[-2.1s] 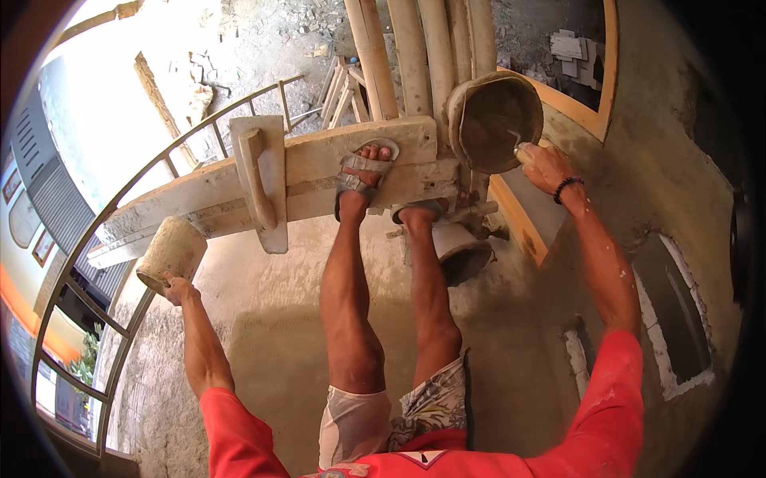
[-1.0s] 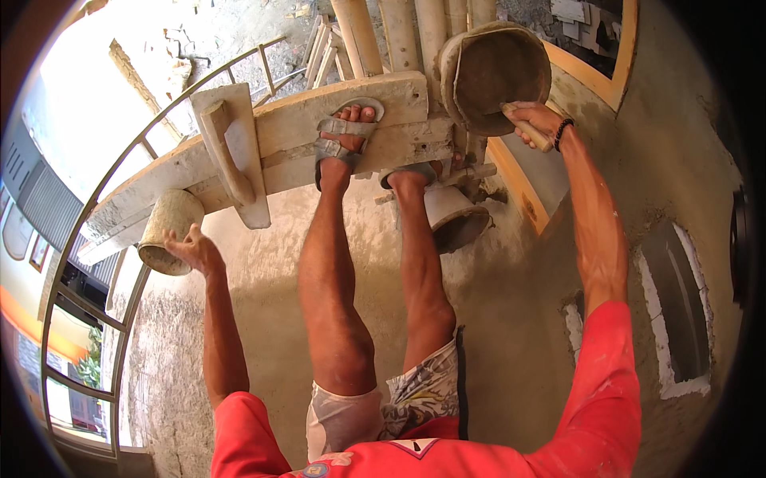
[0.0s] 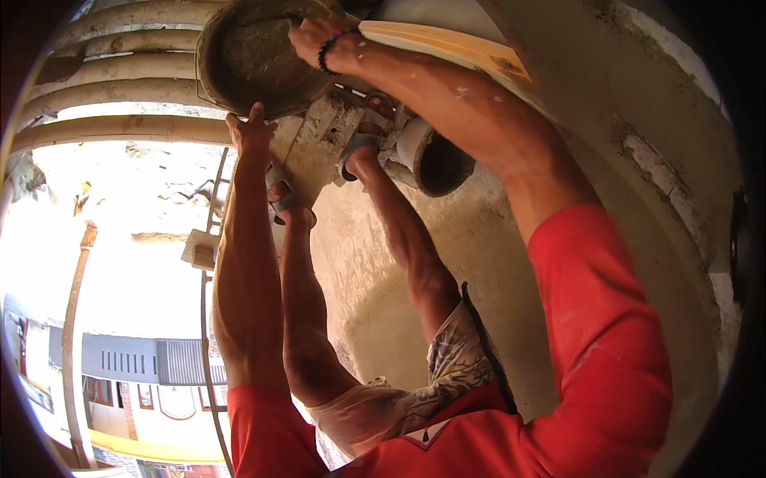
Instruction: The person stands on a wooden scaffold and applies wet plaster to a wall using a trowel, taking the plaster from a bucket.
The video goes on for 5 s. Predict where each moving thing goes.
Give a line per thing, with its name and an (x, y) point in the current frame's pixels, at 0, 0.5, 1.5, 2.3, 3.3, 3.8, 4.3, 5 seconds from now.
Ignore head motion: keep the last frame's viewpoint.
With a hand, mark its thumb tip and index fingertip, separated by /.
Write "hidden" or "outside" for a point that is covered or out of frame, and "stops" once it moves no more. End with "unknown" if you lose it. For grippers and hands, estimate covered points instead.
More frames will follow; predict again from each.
wooden-handled metal trowel: (287, 20) (307, 25) hidden hidden hidden hidden outside (177, 6)
round pale plaster bucket with reddish bottom: (436, 155) (436, 155) (456, 157) (395, 18) outside (80, 63) (74, 88) (66, 99)
left hand: (263, 105)/(236, 112) (255, 106)/(229, 107) (416, 149)/(416, 136) (293, 51)/(291, 11) (110, 65)/(71, 50) (93, 117)/(49, 109) (92, 128)/(47, 123) (89, 135)/(47, 132)
right hand: (305, 46)/(305, 42) (322, 49)/(323, 52) (452, 176)/(451, 170) (457, 106)/(444, 74) outside (192, 13)/(166, 0) (249, 3)/outside (238, 18)/outside

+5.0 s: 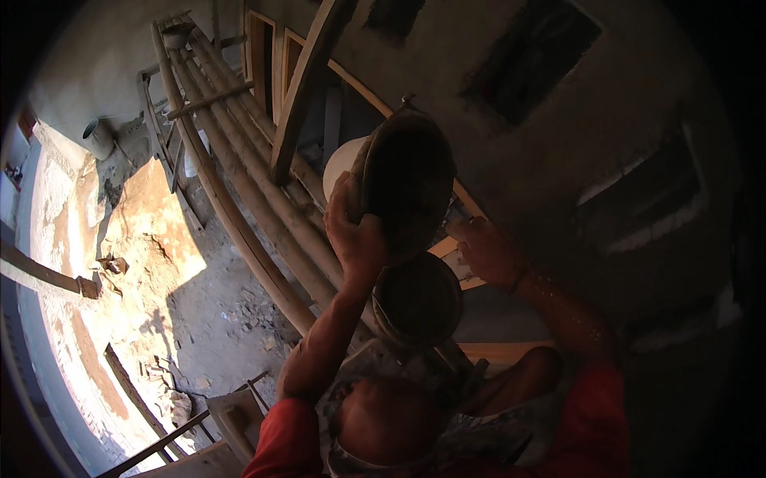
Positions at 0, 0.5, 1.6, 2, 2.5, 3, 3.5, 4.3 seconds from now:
wooden-handled metal trowel: (445, 219) (429, 133) (334, 240) (353, 186) (342, 239) (345, 233) (329, 267) (307, 243)
round pale plaster bucket with reddish bottom: (393, 188) (365, 212) (296, 248) (295, 249) (296, 251) (302, 254) (300, 256) (306, 268)
left hand: (365, 220)/(350, 180) (306, 219)/(295, 176) (262, 264)/(252, 251) (260, 262)/(250, 248) (261, 263)/(252, 249) (270, 250)/(260, 249) (263, 252)/(253, 244) (274, 264)/(262, 249)
right hand: (466, 246)/(458, 223) (429, 155)/(429, 134) (366, 270)/(360, 247) (379, 200)/(368, 183) (366, 246)/(363, 239) (360, 239)/(361, 234) (350, 282)/(348, 271) (328, 255)/(325, 250)

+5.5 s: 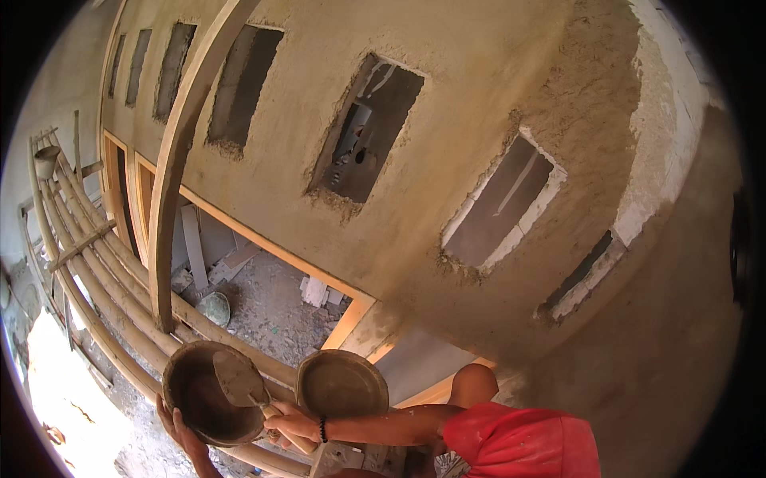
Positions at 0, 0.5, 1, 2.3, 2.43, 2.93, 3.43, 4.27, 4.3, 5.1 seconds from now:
wooden-handled metal trowel: (254, 397) (220, 322) (230, 370) (220, 355) (221, 363) (240, 403) (230, 406) (380, 377) (377, 371) (365, 394)
round pale plaster bucket with reddish bottom: (214, 392) (224, 398) (213, 387) (193, 374) (191, 379) (189, 384) (193, 374) (186, 342) (186, 341) (188, 352)
left hand: (173, 410)/(163, 393) (192, 409)/(175, 397) (187, 411)/(175, 390) (187, 407)/(162, 379) (187, 414)/(164, 381) (200, 421)/(181, 389) (187, 415)/(158, 396) (168, 367)/(152, 366) (169, 368)/(153, 367) (174, 379)/(158, 390)
right hand: (261, 420)/(259, 410) (234, 362)/(234, 336) (264, 383)/(246, 370) (247, 366)/(241, 360) (253, 369)/(242, 365) (260, 411)/(246, 402) (254, 405)/(238, 409) (398, 387)/(387, 372) (397, 386)/(386, 372) (378, 399)/(373, 394)

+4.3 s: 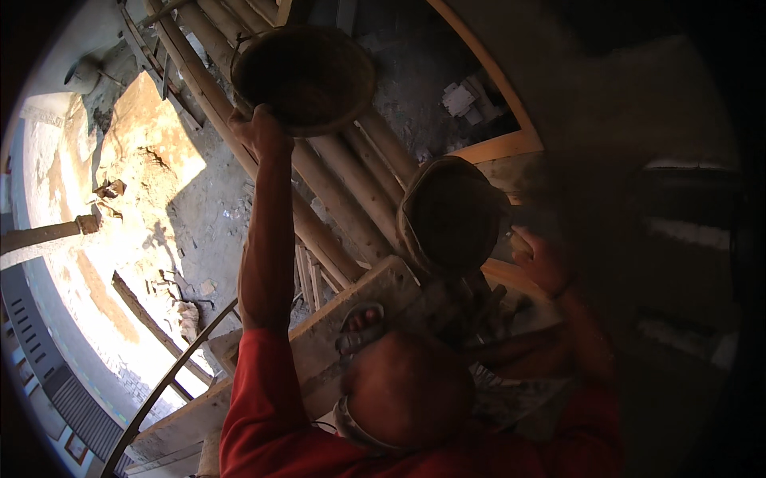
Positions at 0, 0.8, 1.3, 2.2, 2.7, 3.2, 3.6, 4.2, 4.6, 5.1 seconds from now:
wooden-handled metal trowel: (505, 225) (473, 236) (488, 211) (485, 200) (465, 241) (491, 206) (470, 242) (447, 214) (441, 198) (457, 195)
plaster bucket with misshapen rim: (450, 217) (450, 217) (450, 217) (451, 217) (452, 217) (445, 211) (443, 211) (440, 208) (435, 195) (433, 199)
round pale plaster bucket with reddish bottom: (304, 80) (299, 93) (291, 99) stops
left hand: (265, 106)/(245, 103) (266, 120)/(239, 131) (297, 184)/(271, 187) (427, 226)/(405, 198) (419, 226)/(412, 196) (412, 209)/(409, 184) (417, 201)/(403, 177) (430, 252)/(407, 227) (402, 224)/(396, 192) (407, 218)/(381, 200)
right hand: (512, 257)/(511, 232) (481, 252)/(479, 242) (497, 231)/(496, 222) (499, 218)/(498, 211) (472, 251)/(468, 246) (495, 223)/(496, 216) (479, 251)/(477, 245) (459, 242)/(461, 239) (449, 224)/(451, 222) (462, 221)/(465, 220)

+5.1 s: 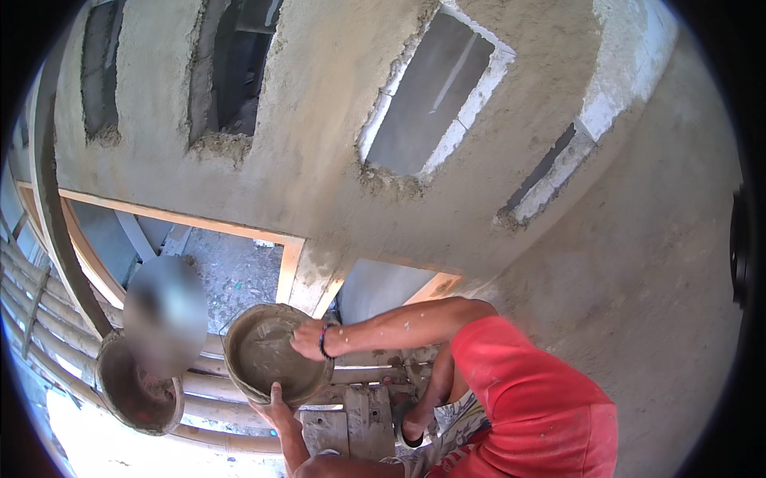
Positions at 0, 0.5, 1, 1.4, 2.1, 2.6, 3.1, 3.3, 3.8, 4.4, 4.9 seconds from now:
wooden-handled metal trowel: (285, 338) (280, 331) (289, 326) (294, 323) (311, 355) (280, 350) (295, 337) (281, 318) (302, 354) (292, 345) (302, 355)
left hand: (275, 386)/(253, 389) (270, 379)/(258, 377) (261, 375)/(251, 374) (237, 395)/(246, 385) (275, 380)/(258, 383) (268, 380)/(265, 378) (266, 377)/(265, 380) (259, 374)/(248, 370) (261, 375)/(255, 377) (270, 383)/(274, 385) (272, 384)/(274, 388)
right hand: (306, 349)/(308, 346) (305, 341)/(307, 336) (305, 332)/(305, 324) (306, 327)/(302, 321) (323, 355)/(319, 346) (297, 352)/(297, 349) (308, 331)/(307, 326) (299, 324)/(300, 320) (314, 348)/(312, 344) (310, 344)/(313, 341) (314, 355)/(314, 353)

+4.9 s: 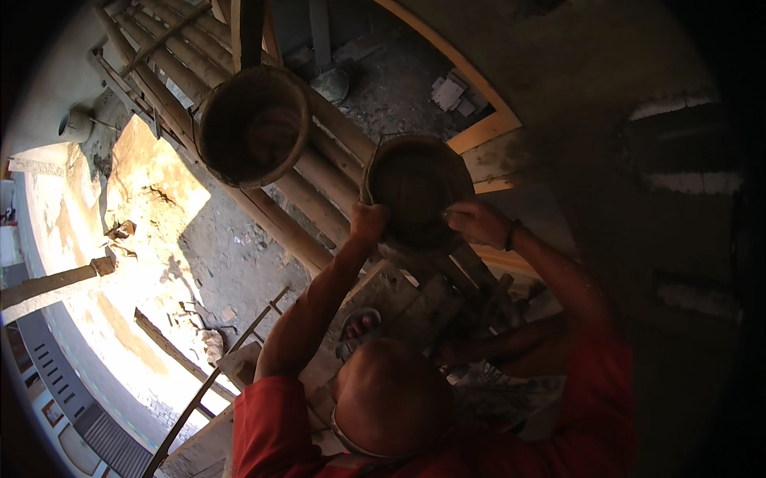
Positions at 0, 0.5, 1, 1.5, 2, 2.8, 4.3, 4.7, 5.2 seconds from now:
wooden-handled metal trowel: (440, 215) (437, 210) (516, 211) hidden hidden hidden hidden hidden hidden
plaster bucket with misshapen rim: (418, 195) (420, 195) (463, 205) (729, 298) hidden hidden hidden hidden hidden
left hand: (382, 215)/(379, 220) (387, 215)/(387, 215) (424, 232)/(419, 212) unknown
right hand: (452, 224)/(451, 222) (453, 225)/(453, 219) (531, 236)/(529, 229) unknown

